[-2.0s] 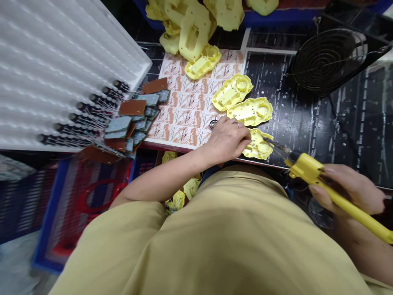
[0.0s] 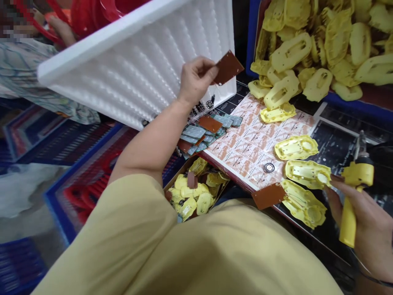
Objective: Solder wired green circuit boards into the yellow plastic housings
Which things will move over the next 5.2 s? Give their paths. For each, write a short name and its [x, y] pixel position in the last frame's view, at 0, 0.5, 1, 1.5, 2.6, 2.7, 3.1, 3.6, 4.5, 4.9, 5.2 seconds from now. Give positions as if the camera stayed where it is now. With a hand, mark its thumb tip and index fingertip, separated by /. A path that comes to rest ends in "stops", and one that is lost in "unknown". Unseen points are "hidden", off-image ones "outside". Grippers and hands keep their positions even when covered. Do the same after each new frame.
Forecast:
yellow soldering gun: [356, 180] [346, 184] [377, 193] [366, 194] [351, 166] [339, 167] outside [373, 234] outside [380, 242] [373, 243]
yellow plastic housing: [308, 174] [308, 174] [308, 174] [308, 174] [310, 173] [307, 173] [313, 181] [314, 181] [318, 182] stops
green and brown wired circuit board: [227, 68] [306, 174] [328, 194] [323, 202] [270, 166] [272, 165] [282, 161] stops
left hand: [223, 61]/[219, 72] [313, 162]/[312, 163] [320, 188]/[330, 172] [323, 180]/[315, 176] [304, 166]/[300, 165] [300, 166]/[301, 169] [304, 170]/[302, 172] [302, 171]/[299, 173] [301, 171]/[298, 173] [305, 170]/[301, 171] [298, 176]/[296, 177]
right hand: [326, 188]/[332, 174] [300, 189]/[301, 185] [331, 194]/[340, 197] [326, 197]/[332, 198] [313, 179]/[322, 167] [309, 179]/[317, 168] [366, 239]/outside [357, 238]/[382, 241] [378, 245]/[392, 253] [362, 246]/[381, 261] [357, 244]/[373, 248]

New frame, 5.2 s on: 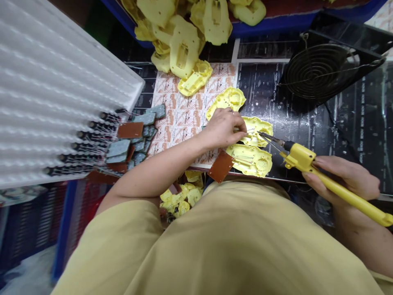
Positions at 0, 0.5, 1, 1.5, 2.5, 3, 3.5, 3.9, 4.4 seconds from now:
yellow soldering gun: [306, 161] [295, 159] [304, 157] [309, 155] [290, 125] [278, 107] [242, 88] [222, 67] [245, 47]
yellow plastic housing: [227, 102] [227, 102] [227, 102] [227, 102] [227, 102] [227, 102] [229, 111] [211, 113] [211, 113]
green and brown wired circuit board: hidden hidden hidden hidden hidden hidden [121, 124] [172, 114] [227, 137]
left hand: [243, 134]/[243, 136] [242, 134]/[243, 136] [242, 133]/[243, 136] [241, 133]/[244, 136] [181, 99]/[194, 101] [97, 95]/[102, 102] [98, 61]/[111, 80] [169, 33]/[171, 48] [236, 100]/[227, 106]
right hand: [297, 169]/[305, 166] [290, 168]/[300, 174] [302, 167]/[304, 169] [299, 166]/[310, 166] unknown

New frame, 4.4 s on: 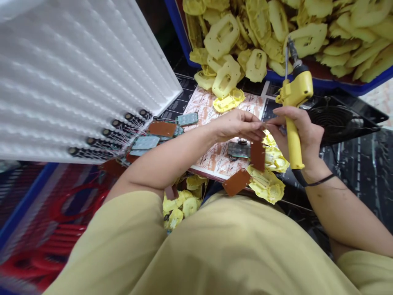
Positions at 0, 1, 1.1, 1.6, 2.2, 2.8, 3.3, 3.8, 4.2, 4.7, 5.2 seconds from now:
yellow soldering gun: [295, 98] [332, 142] [333, 149] [301, 159] [309, 158] [296, 159] [304, 157] [305, 158] [302, 157] [307, 155] [308, 152]
left hand: [273, 128]/[262, 130] [252, 132]/[257, 134] [254, 133]/[259, 135] [255, 134]/[258, 136] [254, 134]/[257, 136] [254, 134]/[257, 136] [254, 134]/[257, 136] [253, 134]/[257, 136] stops
right hand: [265, 125]/[269, 114] [325, 158]/[348, 129] [322, 158]/[348, 137] [294, 165]/[300, 167] [301, 165]/[311, 159] [291, 165]/[297, 169] [297, 165]/[313, 148] [296, 163]/[306, 167] [295, 162]/[301, 165] [302, 162]/[311, 155] [299, 158]/[309, 147]

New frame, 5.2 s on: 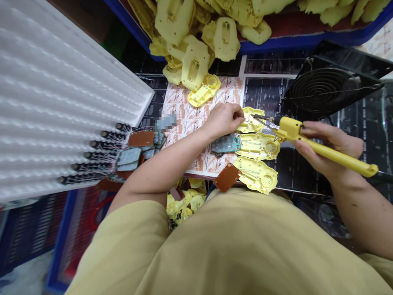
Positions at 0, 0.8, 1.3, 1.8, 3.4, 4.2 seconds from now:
yellow soldering gun: [296, 133] [313, 141] [325, 147] [325, 175] [335, 163] [282, 146]
yellow plastic housing: [256, 175] [256, 175] [256, 175] [256, 175] [256, 175] [254, 160]
left hand: [238, 120]/[243, 120] [239, 120]/[241, 122] [253, 133]/[254, 133] [251, 147]/[252, 152] [245, 127]/[245, 107] [236, 168]/[240, 133]

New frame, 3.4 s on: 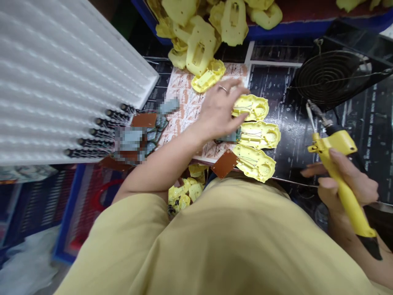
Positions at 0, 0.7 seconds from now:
yellow soldering gun: [335, 153] [282, 135]
yellow plastic housing: [254, 162] [253, 148]
left hand: [246, 115]/[249, 95] [235, 157]/[241, 121]
right hand: [316, 175]/[320, 153] [260, 165]/[267, 145]

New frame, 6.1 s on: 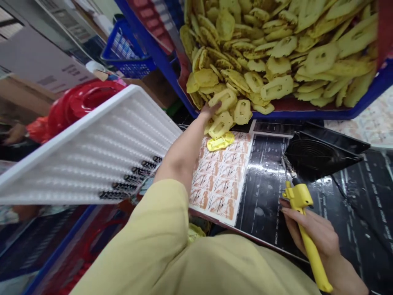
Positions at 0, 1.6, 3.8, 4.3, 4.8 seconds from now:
yellow soldering gun: [300, 203] [338, 235] hidden hidden outside
green and brown wired circuit board: hidden [191, 165] hidden hidden [248, 193]
yellow plastic housing: hidden [273, 196] [264, 190] stops
yellow plastic housing: hidden [319, 230] [283, 218] stops
right hand: [286, 214]/[279, 210] [311, 237]/[314, 236] unknown

